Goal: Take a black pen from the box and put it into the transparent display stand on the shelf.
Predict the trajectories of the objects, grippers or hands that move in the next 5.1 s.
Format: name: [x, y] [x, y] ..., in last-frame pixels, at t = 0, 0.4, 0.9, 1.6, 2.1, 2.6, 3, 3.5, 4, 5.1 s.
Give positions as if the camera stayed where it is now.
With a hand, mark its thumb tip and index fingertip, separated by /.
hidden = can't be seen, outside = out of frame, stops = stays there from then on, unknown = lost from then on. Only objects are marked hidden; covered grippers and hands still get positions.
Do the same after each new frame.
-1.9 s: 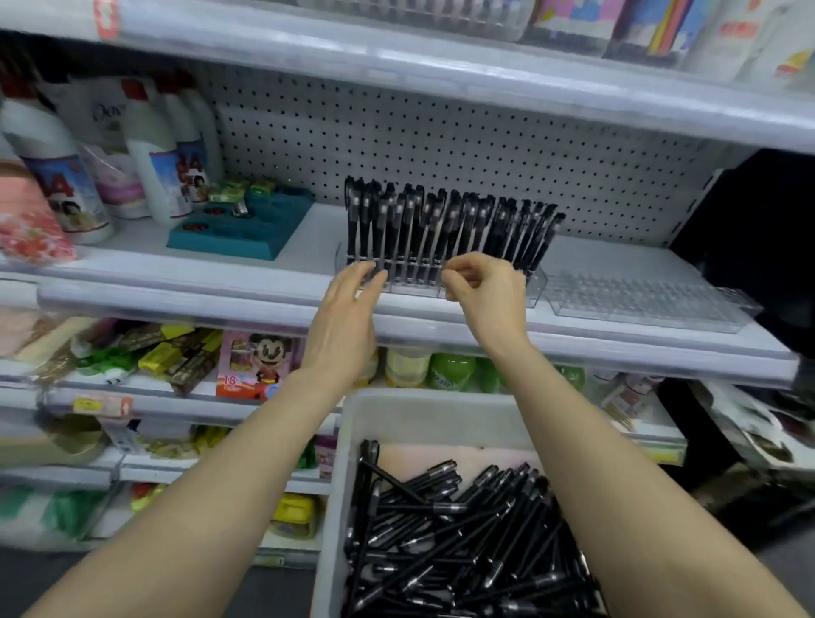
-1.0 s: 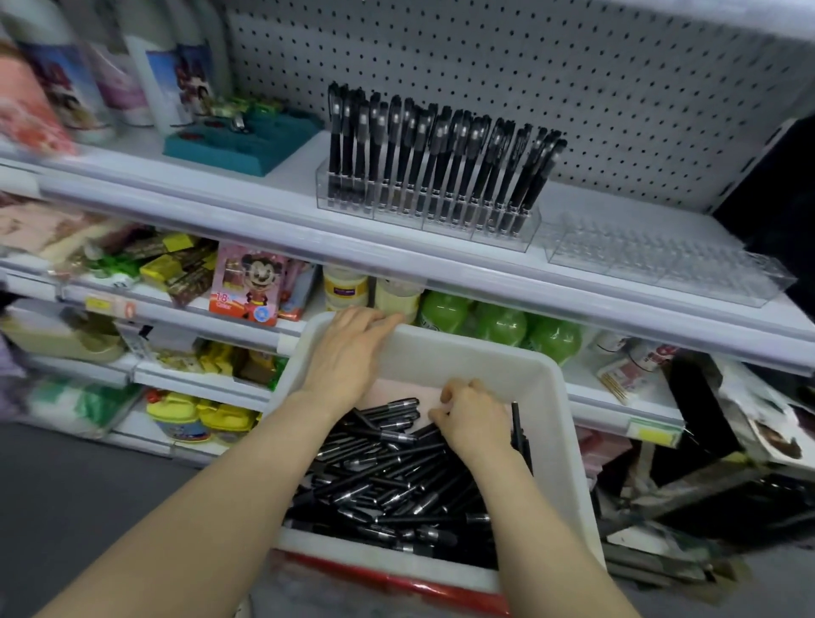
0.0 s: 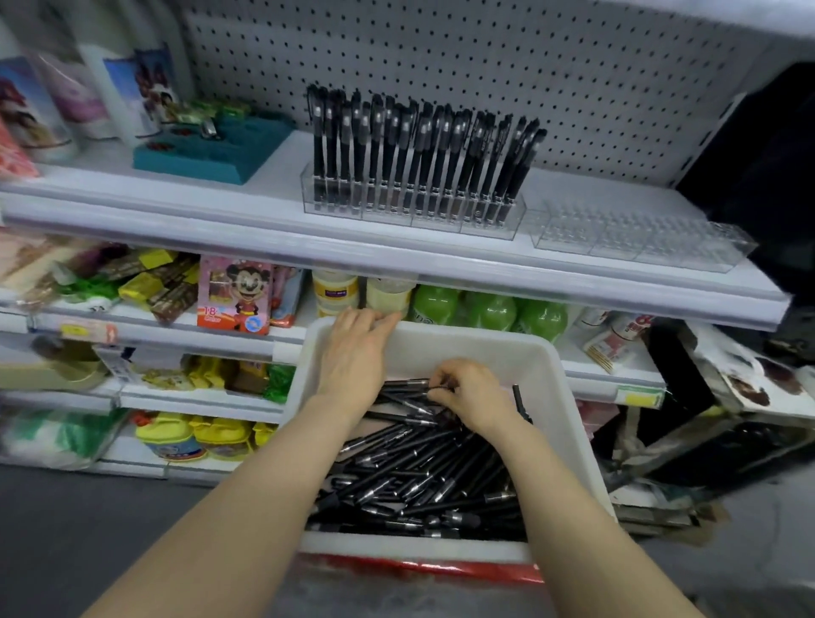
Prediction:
black pen: [407, 384] [444, 319] [433, 187] [375, 153] [397, 151] hidden hidden hidden hidden hidden
black pen: hidden [398, 382] [398, 382] [398, 382] [398, 382] [398, 382] [391, 385] [424, 341] [451, 207] [390, 156]
left hand: [367, 350]/[392, 313] [412, 315]/[412, 303] [379, 221]/[379, 219] [317, 204]/[331, 174] [322, 215]/[331, 177] [391, 326]/[393, 315] [392, 325]/[396, 313] [393, 321]/[401, 306] [355, 208]/[363, 174] [335, 218]/[350, 179]
right hand: [428, 395]/[432, 390] [461, 297]/[465, 300] [442, 171]/[445, 191] [372, 149]/[379, 166] [384, 162]/[388, 169] [432, 330]/[430, 331] [407, 408]/[406, 393] [451, 347]/[448, 340] [463, 165]/[473, 152] [385, 159]/[389, 162]

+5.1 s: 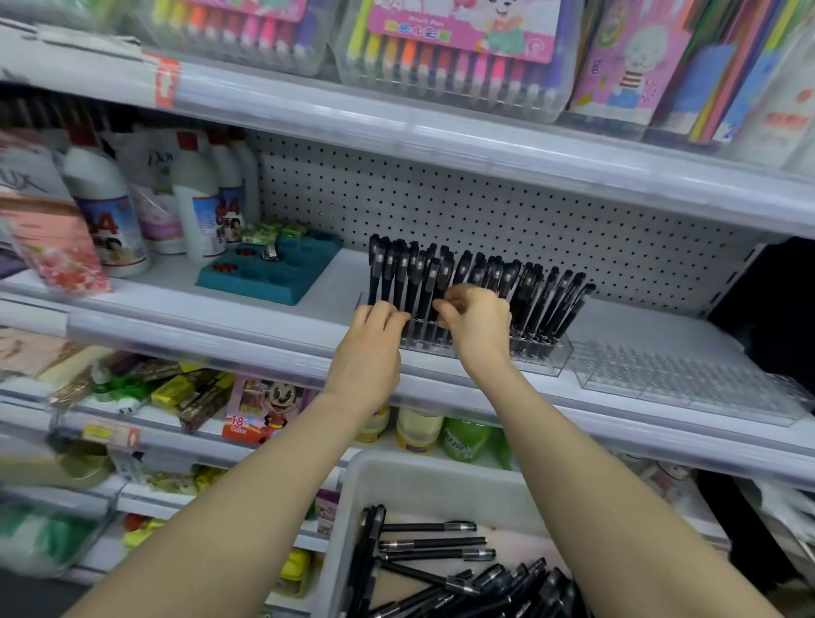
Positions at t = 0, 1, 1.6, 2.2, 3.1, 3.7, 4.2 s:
black pen: [429, 526] [429, 526] [434, 548] [497, 479] [476, 275] [453, 295] [454, 296]
left hand: [385, 349]/[402, 313] [432, 475]/[441, 457] [431, 473]/[439, 454] [475, 484]/[475, 468] [400, 354]/[417, 317] stops
right hand: [438, 299]/[440, 300] [476, 494]/[470, 488] [455, 548]/[459, 536] [500, 475]/[500, 473] [475, 261]/[478, 264] [449, 289]/[454, 298] [449, 302]/[455, 300]

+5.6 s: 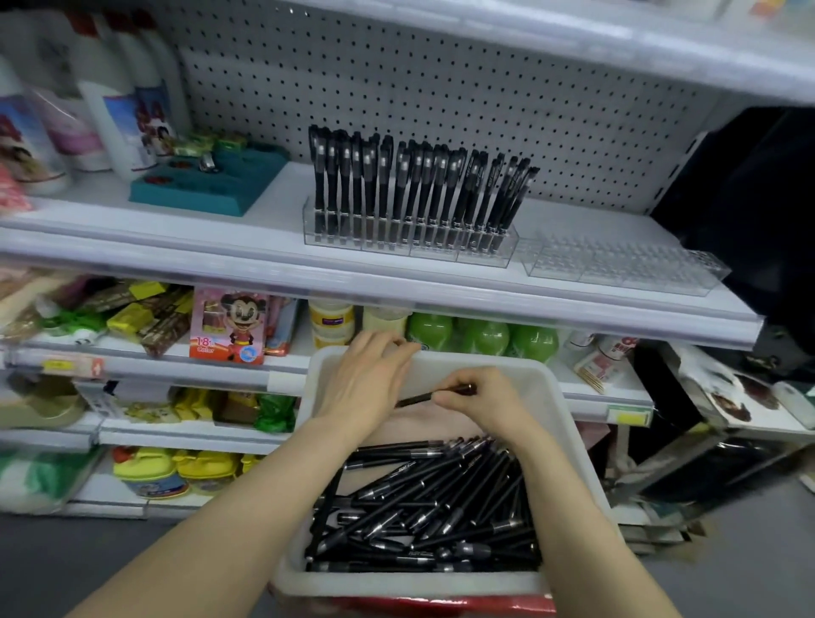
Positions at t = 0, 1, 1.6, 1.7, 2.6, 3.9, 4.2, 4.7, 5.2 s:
black pen: [436, 395] [468, 175] [412, 195] [414, 194] hidden hidden hidden hidden hidden
black pen: [397, 446] [397, 446] [397, 446] [397, 446] [397, 446] [446, 307] [455, 188] [437, 163] [435, 193]
left hand: [406, 360]/[414, 344] [388, 233]/[386, 208] [372, 256]/[381, 217] [372, 257]/[381, 219] [389, 346]/[395, 322] [420, 302]/[420, 299] [378, 243]/[385, 206] [370, 253]/[383, 213] [369, 255]/[382, 215]
right hand: [432, 397]/[436, 397] [460, 194]/[465, 189] [410, 202]/[414, 206] [411, 202]/[415, 205] [438, 310]/[437, 314] [444, 290]/[447, 273] [460, 174]/[462, 170] [441, 158]/[443, 153] [429, 201]/[432, 197]

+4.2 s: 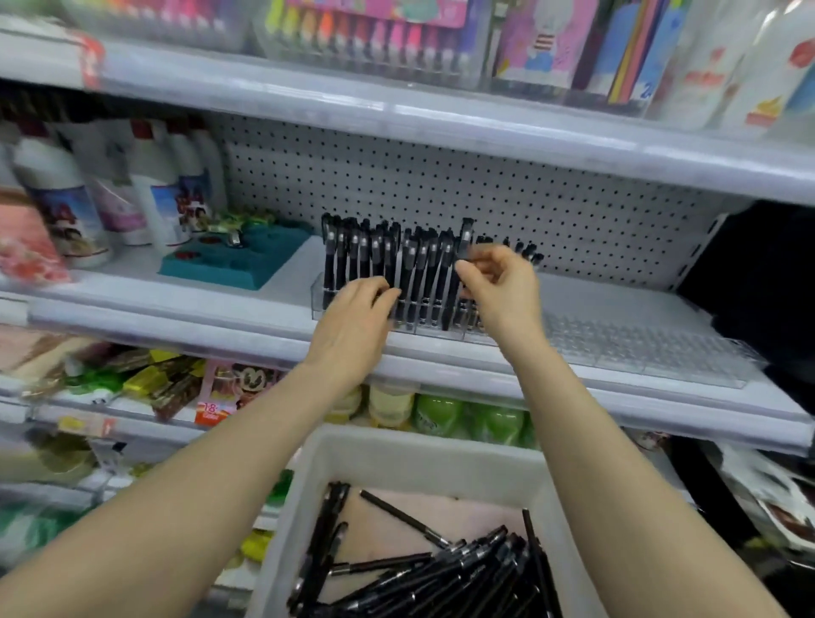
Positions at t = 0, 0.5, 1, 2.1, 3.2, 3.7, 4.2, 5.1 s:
black pen: [457, 274] [440, 249] [439, 275] hidden hidden hidden hidden hidden
black pen: [405, 519] [405, 519] [405, 519] [401, 524] [485, 253] [451, 276] [453, 276] hidden
left hand: [381, 322]/[390, 286] [374, 331]/[389, 293] [373, 332]/[388, 294] [391, 427]/[394, 433] [405, 334]/[404, 297] [395, 333]/[402, 300] [392, 336]/[405, 300] [368, 429]/[364, 438]
right hand: [462, 261]/[464, 257] [444, 245]/[447, 240] [434, 283]/[437, 278] [433, 537]/[426, 528] [477, 251]/[482, 258] [441, 283]/[448, 290] [443, 290]/[450, 287] [373, 573]/[377, 557]

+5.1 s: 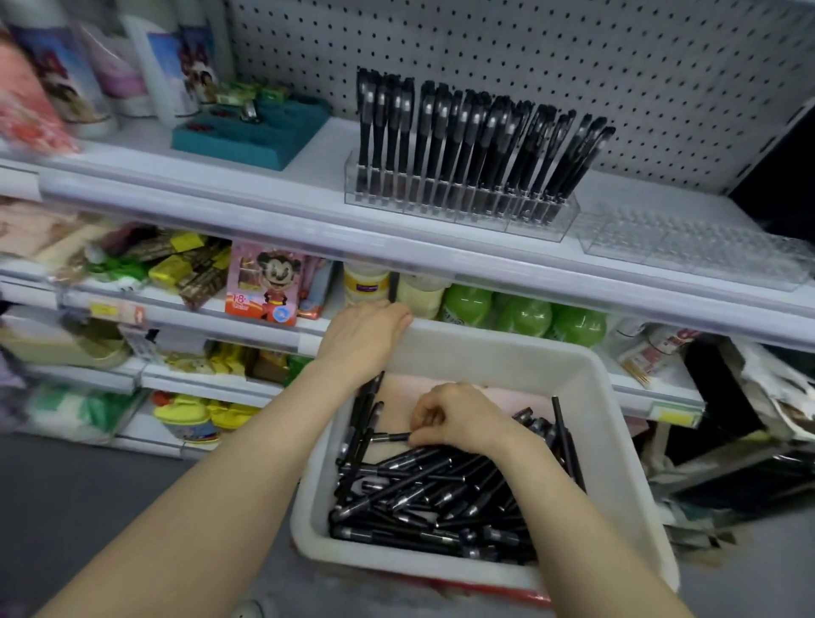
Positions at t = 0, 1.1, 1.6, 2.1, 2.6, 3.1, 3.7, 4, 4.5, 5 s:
black pen: [401, 437] [581, 138] [537, 125] [516, 157] [519, 159] hidden hidden hidden hidden hidden
black pen: hidden hidden hidden hidden hidden hidden hidden hidden [522, 357] [533, 273]
left hand: [407, 316]/[400, 326] [452, 218]/[463, 170] [457, 222]/[454, 181] [450, 219]/[452, 183] [449, 222]/[452, 184] [471, 314]/[472, 291] [431, 343]/[456, 314] [431, 341]/[455, 315] [456, 336]/[464, 313] [514, 281]/[498, 290]
right hand: [412, 441]/[414, 429] [569, 150]/[570, 155] [530, 125]/[531, 132] [506, 161]/[505, 168] [507, 170]/[508, 173] [512, 290]/[513, 297] [464, 441]/[456, 393] [471, 398]/[462, 380] [515, 339]/[510, 331] [525, 284]/[524, 270]

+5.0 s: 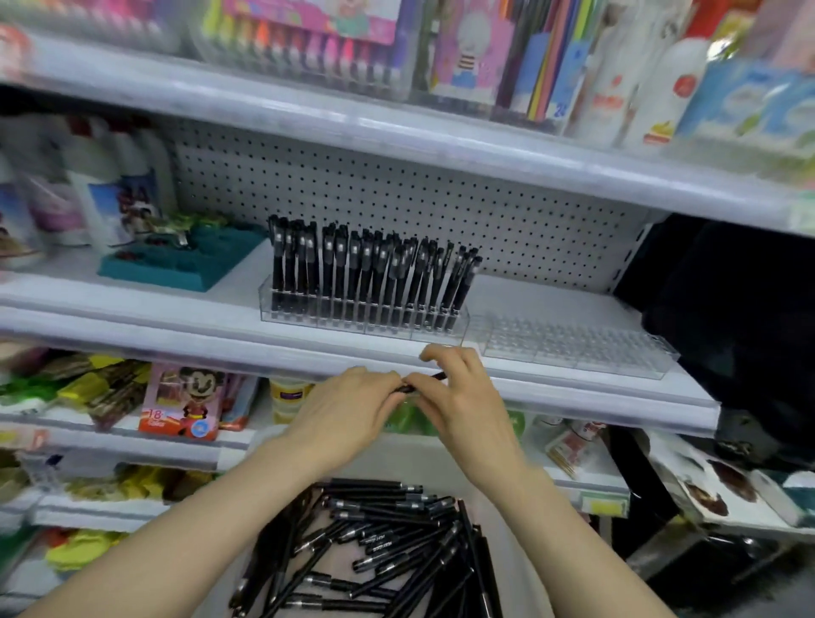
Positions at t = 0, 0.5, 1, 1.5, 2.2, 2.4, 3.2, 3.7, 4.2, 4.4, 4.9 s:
black pen: [422, 382] [440, 260] [415, 275] hidden hidden hidden hidden hidden hidden hidden hidden
black pen: hidden hidden hidden hidden [365, 517] [367, 518] [464, 287] [430, 284] [431, 283] hidden hidden
left hand: [403, 391]/[393, 399] [365, 330]/[363, 299] [366, 329]/[363, 302] [356, 380]/[361, 358] [347, 436]/[346, 430] [348, 437]/[346, 430] [378, 336]/[389, 299] [377, 329]/[385, 303] [378, 332]/[386, 303] [375, 355]/[384, 326] [349, 443]/[349, 428]
right hand: [415, 393]/[414, 380] [439, 264]/[437, 268] [414, 287]/[419, 291] [417, 324]/[417, 323] [374, 520]/[372, 495] [374, 533]/[375, 507] [462, 289]/[460, 292] [422, 289]/[427, 295] [427, 291]/[430, 298] [423, 305]/[433, 305] [392, 485]/[394, 485]

